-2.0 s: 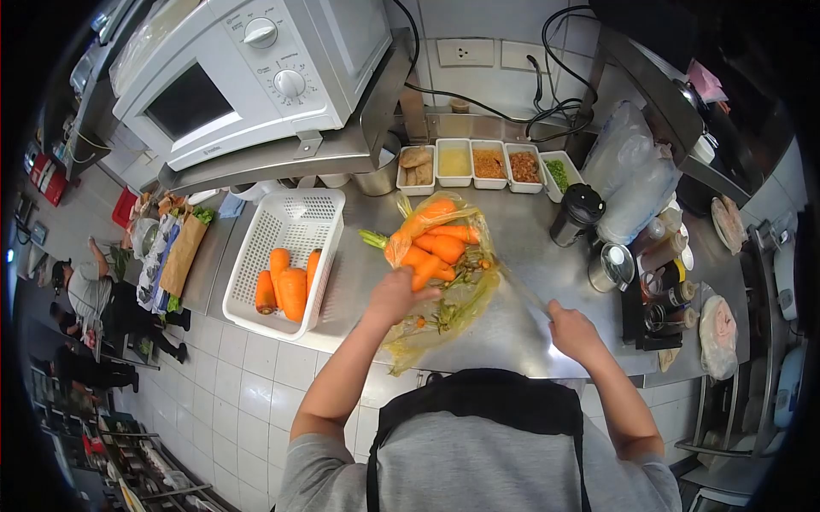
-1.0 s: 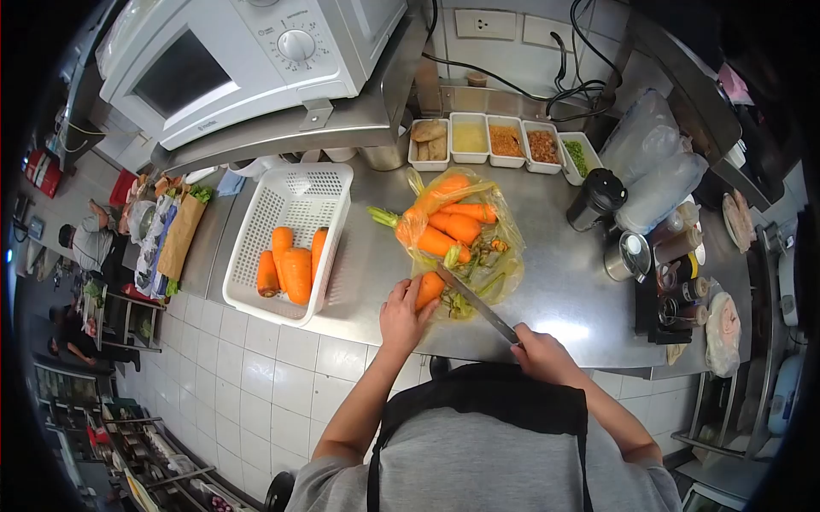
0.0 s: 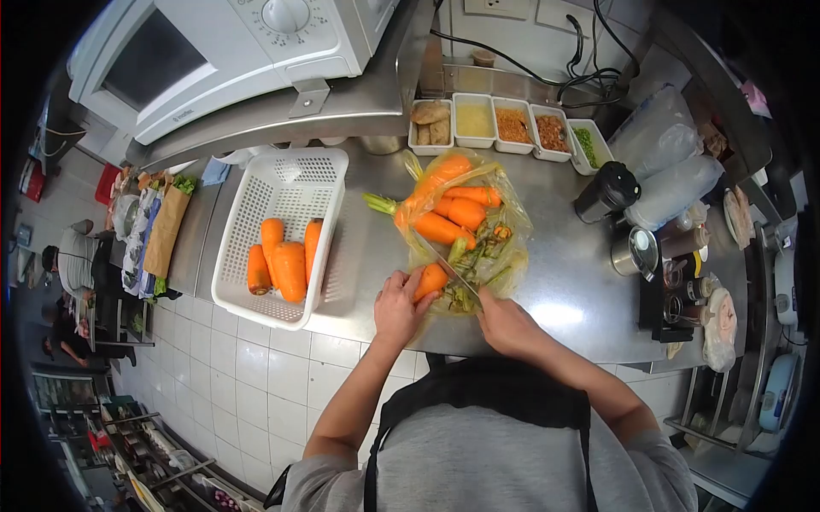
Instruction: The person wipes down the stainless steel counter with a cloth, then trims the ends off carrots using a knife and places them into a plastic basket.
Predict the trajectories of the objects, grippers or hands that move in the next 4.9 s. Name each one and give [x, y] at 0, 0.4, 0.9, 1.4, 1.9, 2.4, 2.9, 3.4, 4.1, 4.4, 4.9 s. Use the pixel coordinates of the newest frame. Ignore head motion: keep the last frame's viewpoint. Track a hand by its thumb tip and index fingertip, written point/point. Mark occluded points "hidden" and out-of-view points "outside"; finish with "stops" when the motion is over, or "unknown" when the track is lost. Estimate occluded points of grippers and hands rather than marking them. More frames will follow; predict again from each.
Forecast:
large kitchen knife: [455, 274] [450, 270] [460, 284] [449, 274] [445, 272] [456, 266] [476, 250] [522, 262] [528, 266] [528, 268] [491, 296]
medium tapered carrot: [429, 282] [428, 281] [426, 285] [423, 282] [421, 286] [414, 287] [243, 247] [254, 275] stops
thick carrot with narrow tip: [461, 211] [461, 211] [461, 211] [461, 211] [461, 211] [461, 211] [461, 211] [457, 209] [452, 222] [468, 232] [434, 269]
left hand: [434, 293]/[420, 267] [433, 292]/[421, 267] [433, 293]/[419, 268] [430, 292]/[415, 266] [430, 295]/[417, 267] [423, 292]/[409, 266] [256, 235]/[239, 234] [439, 230]/[456, 213] [440, 228]/[463, 212] [453, 251]/[474, 222] [451, 280]/[414, 220]
right hand: [481, 314]/[488, 300] [479, 310]/[482, 295] [493, 328]/[494, 320] [472, 303]/[472, 294] [475, 307]/[476, 297] [480, 303]/[482, 288] [504, 299]/[511, 290] [536, 310]/[544, 305] [539, 314]/[548, 307] [540, 313]/[548, 305] [517, 335]/[524, 322]

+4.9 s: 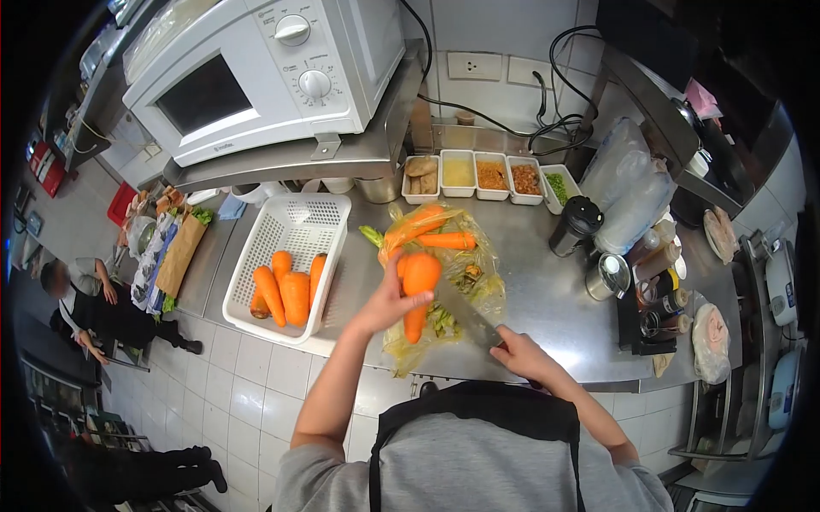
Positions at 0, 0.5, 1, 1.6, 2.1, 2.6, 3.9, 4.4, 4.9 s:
large kitchen knife: [469, 316] [461, 319] [451, 311] [465, 296] [478, 293] [498, 293] [447, 301] [443, 303] [424, 283]
thick carrot with narrow tip: [418, 289] [418, 319] [427, 320] [394, 324] [268, 282] [272, 290] stops
long thick carrot: [395, 262] [395, 262] [395, 262] [395, 262] [395, 262] [419, 259] [391, 314] [398, 310] [398, 310]
left hand: [431, 295]/[402, 249] [429, 332]/[404, 301] [439, 327]/[419, 308] [374, 296]/[401, 301] [284, 275]/[255, 274] [433, 270]/[447, 254] [416, 316]/[396, 293] [422, 309]/[404, 288] [421, 312]/[403, 288]
right hand: [493, 349]/[500, 339] [495, 357]/[500, 346] [476, 342]/[482, 333] [494, 330]/[500, 320] [503, 335]/[511, 328] [515, 335]/[523, 328] [475, 341]/[480, 328] [471, 340]/[477, 330] [450, 320]/[455, 309]

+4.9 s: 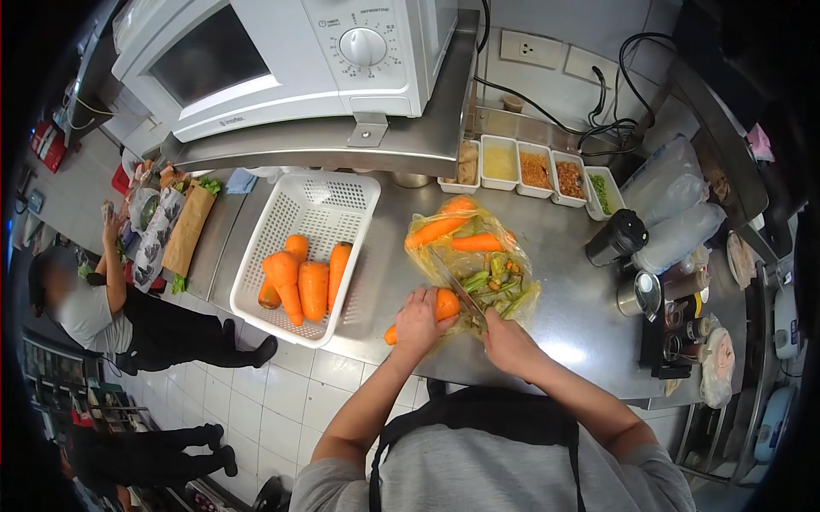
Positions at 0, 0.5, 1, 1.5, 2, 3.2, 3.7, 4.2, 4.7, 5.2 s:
large kitchen knife: [461, 289] [456, 288] [504, 273] [536, 294] [546, 298] [490, 326] [460, 285] [488, 279] [500, 304] [516, 262]
long thick carrot: [428, 314] [428, 311] [352, 296] [329, 286] stops
small slender carrot: [482, 243] [482, 243] [482, 243] [482, 243] [492, 243] [448, 312] [447, 308] [377, 277] [332, 220] [324, 228]
left hand: [453, 317]/[435, 290] [453, 318]/[435, 291] [370, 280]/[356, 264] [384, 236]/[382, 207] [475, 251]/[475, 237] [452, 327]/[440, 301] [454, 323]/[438, 301] [383, 280]/[376, 252] [330, 218]/[323, 211] [450, 230]/[445, 202]
right hand: [487, 333]/[493, 321] [479, 322]/[481, 313] [530, 328]/[529, 314] [550, 344]/[557, 339] [555, 343]/[563, 337] [510, 367]/[518, 358] [479, 328]/[488, 319] [517, 330]/[521, 322] [525, 348]/[531, 339] [528, 296]/[536, 285]

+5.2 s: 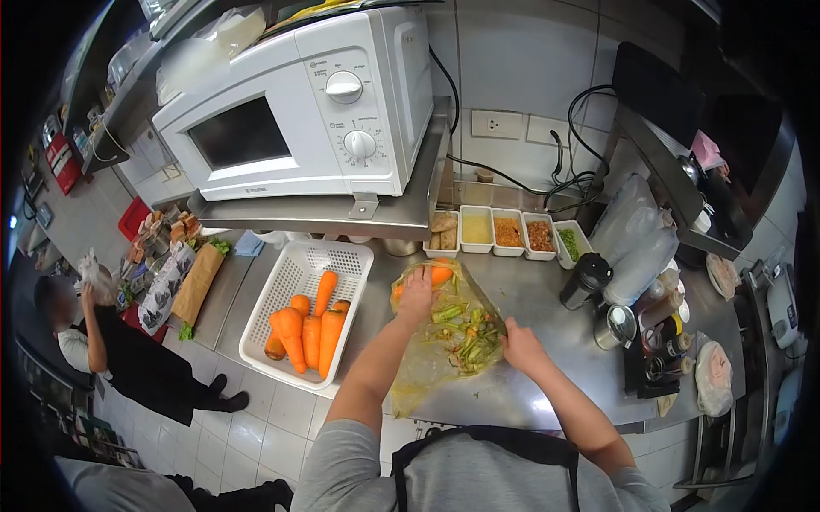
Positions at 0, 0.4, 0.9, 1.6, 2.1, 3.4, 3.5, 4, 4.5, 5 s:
large kitchen knife: [491, 311] [491, 304] [494, 306] [461, 357] [431, 332] [467, 342] [462, 351] [451, 349] [455, 349] [523, 333]
long straight carrot: [423, 280] [429, 312] [411, 292] [412, 364] [412, 362] [403, 359] [402, 359] [403, 360] [313, 264] [338, 290]
left hand: [435, 290]/[430, 266] [429, 324]/[435, 294] [423, 312]/[395, 272] [433, 370]/[417, 344] [432, 365]/[414, 342] [402, 352]/[398, 347] [401, 351]/[396, 347] [406, 356]/[401, 351] [329, 272]/[310, 264] [328, 272]/[322, 269]
right hand: [504, 339]/[510, 329] [507, 335]/[511, 327] [511, 330]/[510, 317] [487, 392]/[494, 384] [455, 365]/[462, 357] [488, 380]/[493, 372] [483, 387]/[490, 380] [468, 385]/[475, 382] [479, 382]/[486, 376] [539, 373]/[544, 370]

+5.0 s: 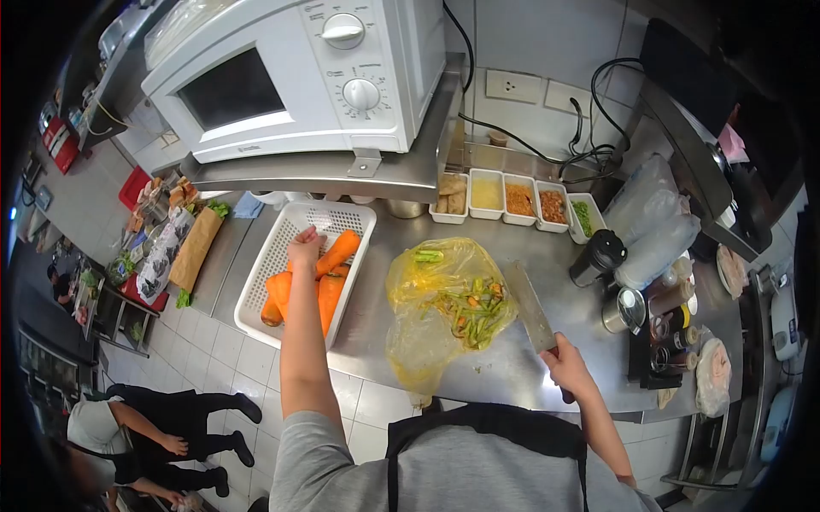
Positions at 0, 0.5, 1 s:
large kitchen knife: [530, 308] [540, 306] [546, 322]
yellow plastic bag: [446, 305] [449, 302] [456, 284]
left hand: [328, 235]/[322, 231] [439, 380]/[443, 363] [479, 264]/[476, 260]

